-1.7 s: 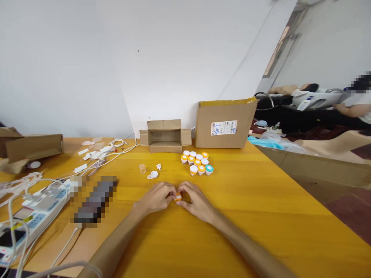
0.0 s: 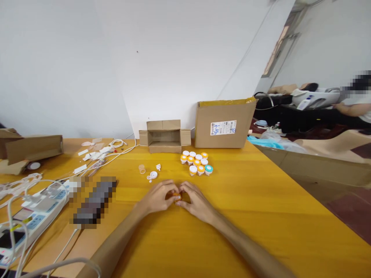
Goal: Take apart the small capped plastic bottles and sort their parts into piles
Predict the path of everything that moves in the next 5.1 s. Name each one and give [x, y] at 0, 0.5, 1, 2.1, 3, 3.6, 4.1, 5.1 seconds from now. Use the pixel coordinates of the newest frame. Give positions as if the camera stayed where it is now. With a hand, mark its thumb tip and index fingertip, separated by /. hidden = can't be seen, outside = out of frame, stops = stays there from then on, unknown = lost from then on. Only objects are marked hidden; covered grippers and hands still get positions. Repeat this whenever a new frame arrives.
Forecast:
tiny white plastic plug: hidden hidden hidden hidden hidden [178, 195] [162, 180] [163, 179]
left hand: [176, 196]/[177, 199] [176, 199]/[179, 200] [176, 199]/[178, 202] [176, 199]/[179, 202] [176, 201]/[178, 203] [176, 195]/[178, 197] [160, 180]/[160, 184] [150, 176]/[157, 174]

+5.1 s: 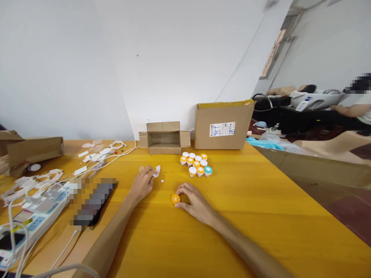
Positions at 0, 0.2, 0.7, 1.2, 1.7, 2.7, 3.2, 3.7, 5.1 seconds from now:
left hand: [150, 177]/[157, 176] [148, 179]/[157, 176] [145, 176]/[152, 168] [143, 181]/[160, 171] [144, 179]/[163, 168] [151, 169]/[158, 162] [154, 170]/[159, 168] [148, 175]/[154, 175] [155, 177]/[159, 173]

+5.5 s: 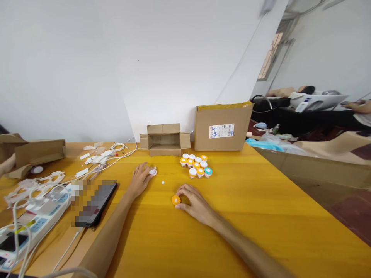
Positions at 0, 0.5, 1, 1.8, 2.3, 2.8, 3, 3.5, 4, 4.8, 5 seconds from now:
left hand: [150, 175]/[154, 170] [147, 174]/[152, 171] [147, 174]/[154, 169] [145, 172]/[150, 168] [149, 172]/[154, 168] [144, 171]/[150, 168] [148, 171]/[153, 168] [158, 180]/[160, 182] [159, 183]/[162, 185] [144, 178]/[152, 175] [146, 177]/[153, 173]

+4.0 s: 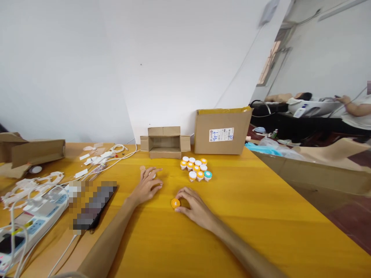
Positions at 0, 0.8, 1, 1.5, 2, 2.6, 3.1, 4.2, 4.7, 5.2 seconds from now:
orange bottle cap: [175, 204] [175, 204] [176, 204] [176, 203] [177, 204] [176, 204] [176, 205] [180, 195] [180, 195] [175, 197]
small white cap insert: hidden hidden hidden hidden hidden hidden hidden [176, 205] [166, 196] [161, 193]
left hand: [159, 185]/[162, 187] [144, 180]/[152, 177] [146, 179]/[153, 176] [176, 204]/[178, 206] [175, 203]/[176, 207] [175, 202]/[176, 207] [174, 202]/[175, 205] [173, 202]/[175, 205] [163, 196]/[165, 200] [153, 189]/[154, 191]
right hand: [176, 209]/[175, 203] [177, 208]/[175, 203] [176, 208]/[175, 203] [176, 209]/[177, 204] [175, 209]/[176, 202] [174, 208]/[176, 203] [174, 209]/[177, 203] [180, 197]/[180, 194] [180, 198]/[178, 197] [177, 205]/[173, 202]

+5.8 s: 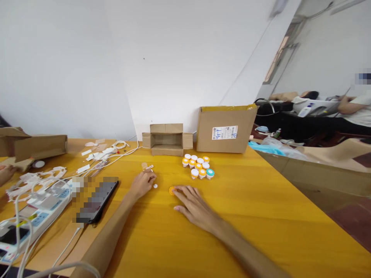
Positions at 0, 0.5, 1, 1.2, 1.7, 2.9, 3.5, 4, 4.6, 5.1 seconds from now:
orange bottle cap: [172, 190] [166, 187] [155, 182] [153, 183] [149, 182] [145, 174] stops
small white cap insert: [155, 186] [155, 186] [154, 187] [151, 188] [145, 187] [140, 180] stops
bunch of small capped bottles: [198, 166] [198, 166] [198, 166] [198, 166] [198, 166] [203, 166] [205, 168] [213, 172] [214, 174] [215, 176]
left hand: [151, 178]/[156, 181] [145, 171]/[151, 170] [148, 173]/[150, 172] [148, 173]/[151, 173] [146, 173]/[150, 170] [142, 171]/[148, 167] [157, 179]/[156, 169] [155, 173]/[153, 167] [155, 170]/[153, 165] [171, 187]/[173, 177]
right hand: [174, 207]/[168, 194] [170, 205]/[165, 188] [158, 200]/[154, 188] [156, 203]/[152, 190] [147, 202]/[146, 190] [178, 164]/[179, 155] [184, 168]/[186, 167] [192, 175]/[193, 174] [193, 177]/[195, 176] [185, 181]/[188, 178]

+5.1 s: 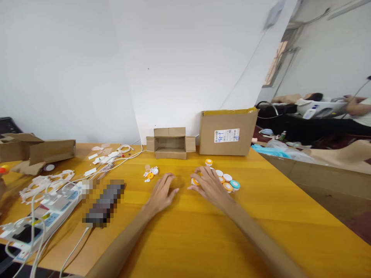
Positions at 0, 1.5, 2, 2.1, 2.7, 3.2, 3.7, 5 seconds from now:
small bottle with orange and white cap: [195, 181] [183, 196] stops
left hand: [176, 189]/[177, 179] [182, 197]/[183, 194] [182, 196]/[183, 198] [183, 195]/[182, 199] [181, 195]/[183, 192] [183, 198]/[184, 195] [182, 193]/[179, 198] [182, 197]/[181, 194]
right hand: [189, 183]/[192, 181] [180, 201]/[179, 196] [180, 203]/[182, 197] [179, 203]/[182, 197] [179, 200]/[184, 195] stops

